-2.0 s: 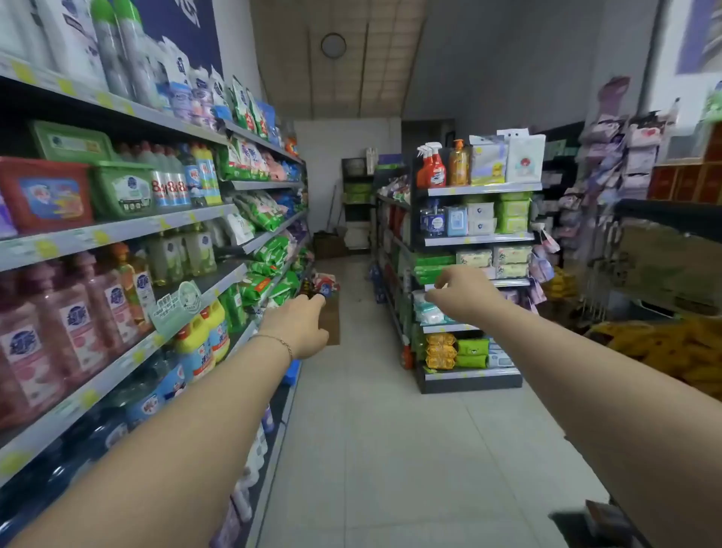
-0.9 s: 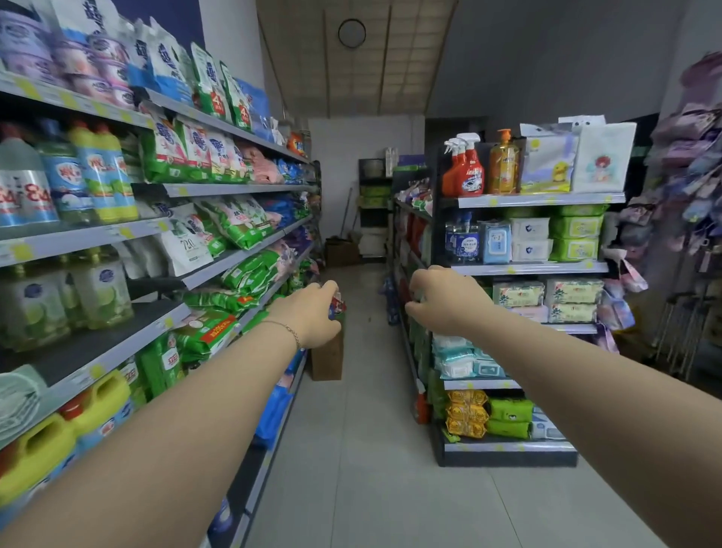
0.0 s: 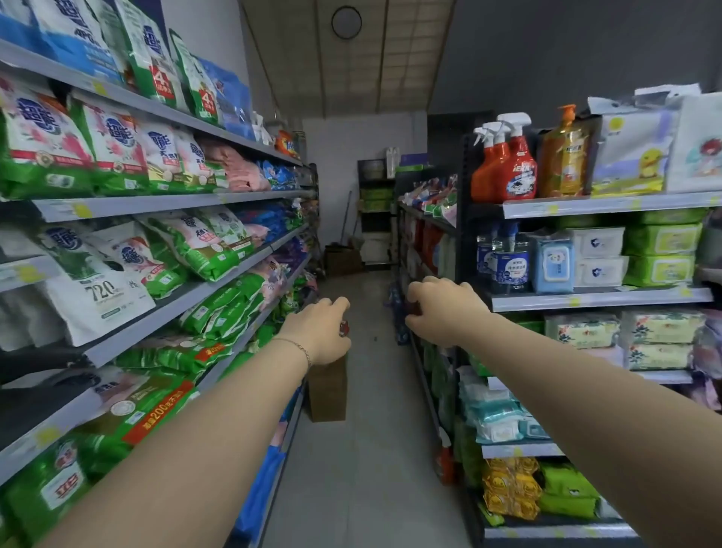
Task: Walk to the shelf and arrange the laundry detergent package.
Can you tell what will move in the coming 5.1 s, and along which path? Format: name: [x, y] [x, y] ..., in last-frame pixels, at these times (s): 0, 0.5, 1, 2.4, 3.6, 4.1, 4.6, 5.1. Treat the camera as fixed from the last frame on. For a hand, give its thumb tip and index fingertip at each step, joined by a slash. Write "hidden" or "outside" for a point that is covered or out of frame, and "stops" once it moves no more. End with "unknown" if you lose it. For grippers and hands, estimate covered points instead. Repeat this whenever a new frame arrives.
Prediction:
left hand: [348, 334]/[350, 300] [372, 277]/[370, 255] [364, 271]/[361, 254] [337, 231]/[339, 220] [356, 218]/[358, 212] [356, 218]/[359, 213] [361, 217]/[364, 212] [369, 212]/[370, 208]
right hand: [406, 315]/[411, 300] [419, 256]/[421, 248] [404, 252]/[406, 247] [362, 227]/[364, 224] [370, 215]/[372, 213] [369, 213]/[371, 212] [372, 212]/[375, 211] [379, 206]/[381, 205]

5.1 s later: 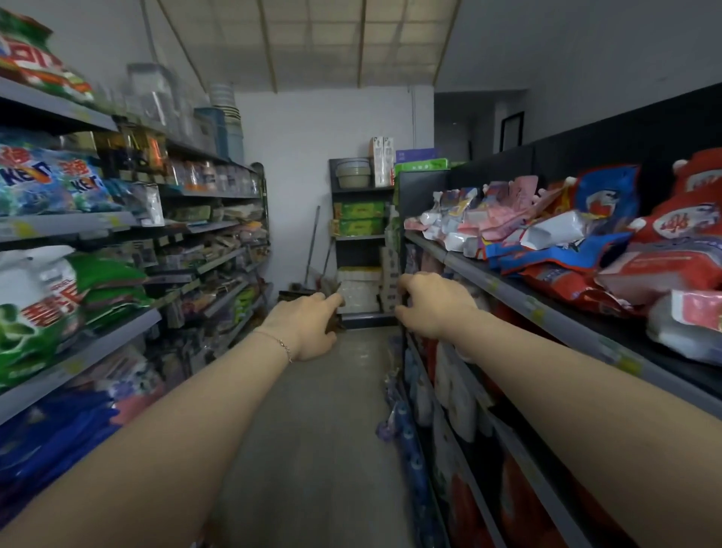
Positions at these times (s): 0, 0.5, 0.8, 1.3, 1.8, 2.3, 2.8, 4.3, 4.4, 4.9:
white Comfort refill pouch: hidden hidden hidden hidden hidden hidden [392, 216] [407, 221] [409, 221] [414, 226]
left hand: [339, 328]/[345, 298] [349, 311]/[351, 288] [349, 284]/[353, 268] [340, 260]/[343, 247] [350, 255]/[353, 245] [365, 242]/[367, 234] [369, 241]/[371, 234] [405, 222]/[410, 215] [408, 221]/[412, 214] [414, 216]/[418, 215]
right hand: [394, 301]/[400, 291] [388, 296]/[392, 290] [378, 269]/[381, 263] [364, 246]/[368, 240] [371, 241]/[374, 237] [382, 232]/[385, 230] [385, 229]/[388, 228] [402, 216]/[405, 214] [404, 214]/[407, 214] [413, 218]/[416, 216]

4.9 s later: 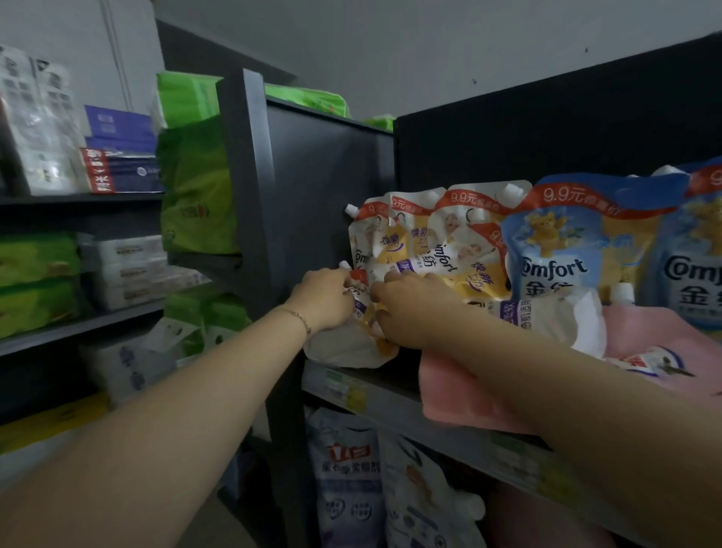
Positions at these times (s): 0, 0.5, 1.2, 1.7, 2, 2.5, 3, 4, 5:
white Comfort refill pouch: [352, 333] [358, 333] [354, 322] [335, 267] [336, 276] [332, 278] [320, 281] stops
white and yellow Comfort refill pouch: [465, 266] [465, 266] [465, 266] [461, 265] [457, 268] [460, 267] [446, 263] [417, 264] [401, 263]
left hand: [347, 291]/[349, 284] [367, 279]/[356, 297] [347, 274]/[342, 281] [344, 263]/[341, 266] [366, 300]/[351, 285] [366, 327]/[347, 284] [427, 301]/[423, 281] [417, 260]/[423, 258] [408, 284]/[388, 268]
right hand: [373, 305]/[371, 290] [376, 309]/[371, 287] [374, 302]/[371, 279] [380, 302]/[378, 294] [378, 306]/[377, 303] [378, 306]/[379, 285] [429, 281]/[427, 268] [438, 266]/[435, 229] [428, 285]/[410, 252]

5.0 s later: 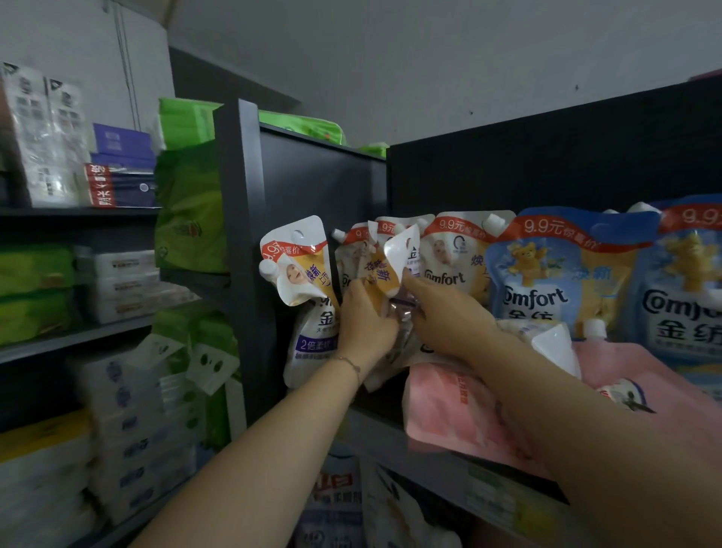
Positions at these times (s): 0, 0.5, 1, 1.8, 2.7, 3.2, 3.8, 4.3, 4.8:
white and yellow Comfort refill pouch: [386, 288] [393, 293] [377, 304] [361, 310] stops
white Comfort refill pouch: [519, 345] [504, 350] [492, 338] [449, 283] [497, 285] [527, 267] [541, 249] [591, 245] [505, 288]
pink refill pouch: [553, 407] [553, 407] [553, 407] [553, 407] [553, 407] [549, 412] [498, 372] [442, 352] [420, 318]
left hand: [394, 308]/[375, 291] [391, 316]/[366, 265] [359, 282]/[360, 288] [464, 347]/[430, 275] [514, 401]/[451, 310] [540, 491]/[477, 400] [435, 342]/[441, 358] [368, 311]/[379, 326] [367, 324]/[365, 322]
right hand: [413, 310]/[397, 277] [399, 345]/[440, 341] [448, 309]/[452, 313] [491, 238]/[474, 253] [513, 262]/[508, 261] [535, 237]/[531, 241] [563, 194]/[567, 194] [607, 181]/[606, 199] [529, 252]/[514, 262]

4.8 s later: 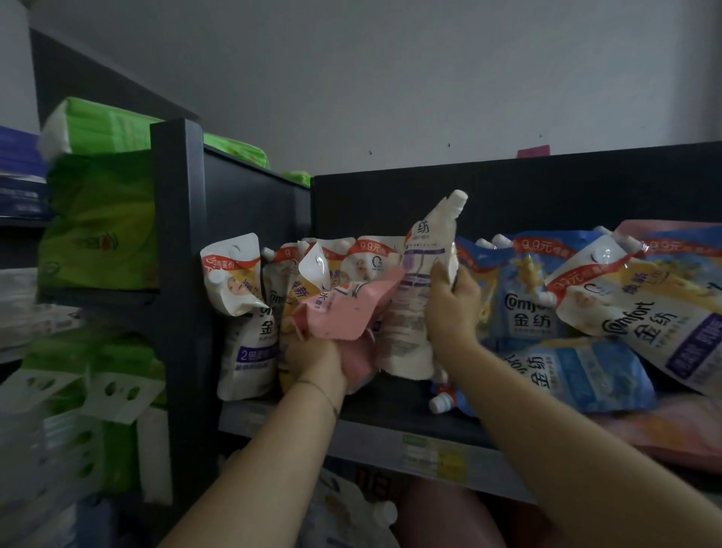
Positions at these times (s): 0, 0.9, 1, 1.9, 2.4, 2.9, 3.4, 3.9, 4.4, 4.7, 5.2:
white Comfort refill pouch: [421, 294] [390, 319] stops
pink refill pouch: [347, 328] [345, 318] [346, 316] [337, 291] [347, 315] stops
blue Comfort refill pouch: [558, 379] [558, 379] [558, 379] [558, 379] [558, 379] [572, 371] [566, 365] [529, 327] [462, 311] [463, 325] [454, 324]
white Comfort refill pouch: [643, 311] [643, 311] [643, 311] [643, 311] [643, 311] [643, 311] [643, 311] [643, 311] [643, 311] [643, 311] [672, 351]
left hand: [306, 333]/[301, 333] [327, 232]/[323, 245] [326, 224]/[321, 238] [386, 293]/[353, 263] [453, 341]/[457, 330] [445, 349]/[453, 352] [439, 330]/[447, 337] [530, 392]/[489, 344] [487, 366]/[454, 317] [489, 377]/[446, 282] [481, 384]/[481, 331]
right hand: [438, 266]/[428, 273] [372, 335]/[395, 287] [372, 334]/[394, 287] [376, 365]/[396, 290] [449, 334]/[448, 338] [457, 406]/[471, 392] [466, 340]/[482, 354] [522, 257]/[515, 283] [489, 252]/[476, 265] [476, 261]/[474, 272] [503, 299]/[519, 321]

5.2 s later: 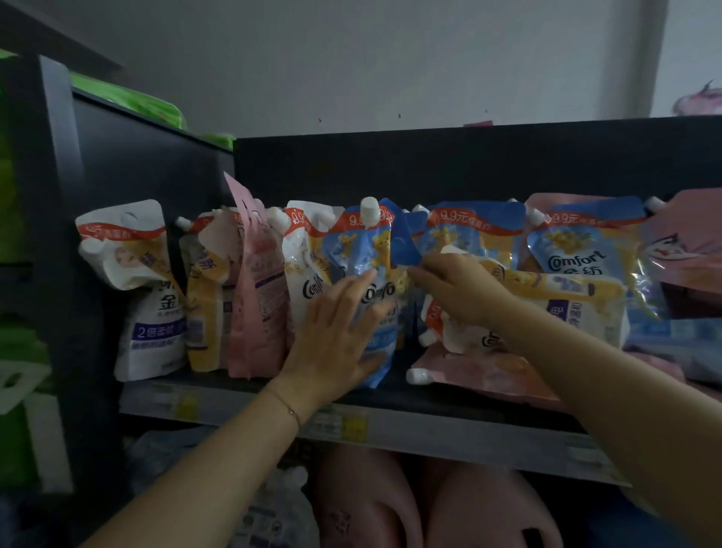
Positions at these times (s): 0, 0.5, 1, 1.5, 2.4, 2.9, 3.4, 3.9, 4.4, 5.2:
white Comfort refill pouch: [530, 311] [516, 309] [470, 259] [419, 283] [411, 292] [416, 284] [417, 280] [416, 286] [429, 289] [425, 283]
pink rose-print refill pouch: [530, 379] [530, 379] [530, 379] [530, 379] [570, 375] [550, 379] [548, 375] [559, 368] [543, 340] [505, 349]
left hand: [387, 349]/[385, 299] [448, 373]/[447, 355] [480, 337]/[453, 330] [434, 296]/[405, 263] [442, 331]/[390, 275] [422, 333]/[389, 277] [412, 324]/[380, 267] [424, 336]/[376, 281] [438, 344]/[398, 293] [437, 338]/[378, 289]
right hand: [409, 267]/[423, 288] [486, 287]/[502, 281] [507, 209]/[504, 222] [447, 250]/[443, 266] [434, 387]/[447, 359] [442, 377]/[448, 377] [475, 351]/[466, 352] [507, 323]/[502, 332] [539, 294]/[535, 298] [476, 330]/[489, 326]

